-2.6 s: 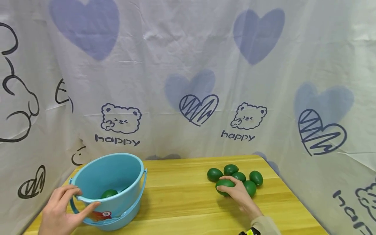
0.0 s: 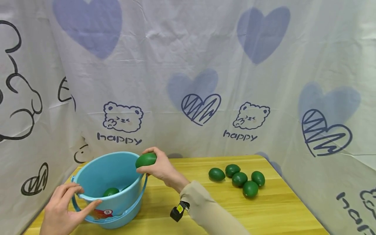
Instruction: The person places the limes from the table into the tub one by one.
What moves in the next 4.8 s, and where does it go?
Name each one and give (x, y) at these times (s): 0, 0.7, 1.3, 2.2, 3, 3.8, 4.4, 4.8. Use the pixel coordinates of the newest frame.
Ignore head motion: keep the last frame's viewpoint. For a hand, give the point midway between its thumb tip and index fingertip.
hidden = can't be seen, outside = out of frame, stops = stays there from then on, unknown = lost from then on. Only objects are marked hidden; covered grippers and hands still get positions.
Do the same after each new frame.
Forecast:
green lime: (146, 161) (135, 166) (123, 182) stops
right hand: (142, 160) (134, 163) (134, 165) (147, 165) (169, 166) (189, 169) (214, 165) (215, 164)

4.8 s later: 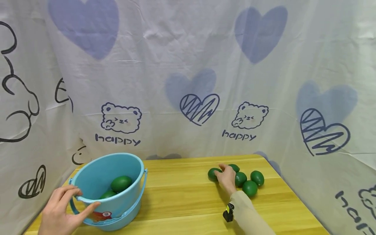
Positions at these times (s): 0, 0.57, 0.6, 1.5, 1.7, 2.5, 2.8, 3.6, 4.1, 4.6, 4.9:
green lime: (214, 174) (213, 174) (213, 175) (212, 174) (212, 172) (207, 170) (202, 168) (191, 163) (181, 160) (167, 161) (157, 163)
right hand: (214, 164) (212, 167) (212, 167) (208, 168) (207, 167) (199, 165) (195, 164) (183, 160) (173, 158) (159, 158) (152, 159)

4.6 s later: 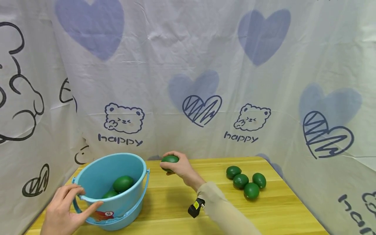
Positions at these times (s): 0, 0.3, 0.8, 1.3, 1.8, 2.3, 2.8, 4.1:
green lime: (170, 161) (160, 163) (142, 166) (141, 167) hidden hidden hidden hidden
right hand: (162, 158) (154, 159) (138, 163) (138, 163) (141, 163) (153, 166) (171, 169) (237, 170)

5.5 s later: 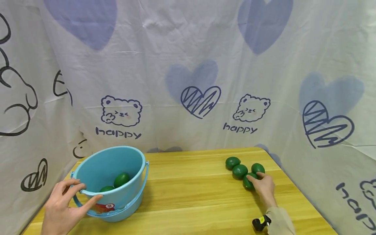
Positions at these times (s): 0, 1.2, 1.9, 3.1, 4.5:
green lime: (250, 181) (257, 176) (247, 175) (198, 169) (147, 157)
right hand: (248, 171) (249, 168) (237, 165) (190, 161) (143, 155)

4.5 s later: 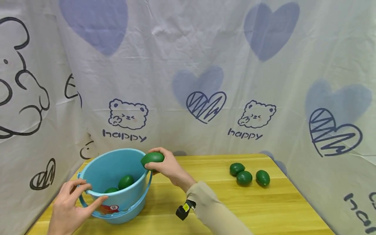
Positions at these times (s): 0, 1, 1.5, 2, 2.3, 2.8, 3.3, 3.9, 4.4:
green lime: (152, 160) (130, 164) (106, 191) stops
right hand: (148, 157) (133, 159) (139, 158) (152, 159) (159, 162) (174, 168) (195, 167) (230, 165) (258, 169)

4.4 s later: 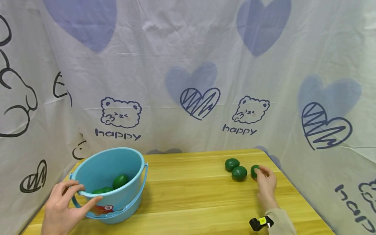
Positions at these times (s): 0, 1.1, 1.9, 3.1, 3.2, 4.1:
green lime: (256, 172) (257, 172) (260, 171) (253, 167) (251, 166) (215, 161)
right hand: (252, 165) (255, 166) (255, 165) (243, 158) (241, 158) (207, 155)

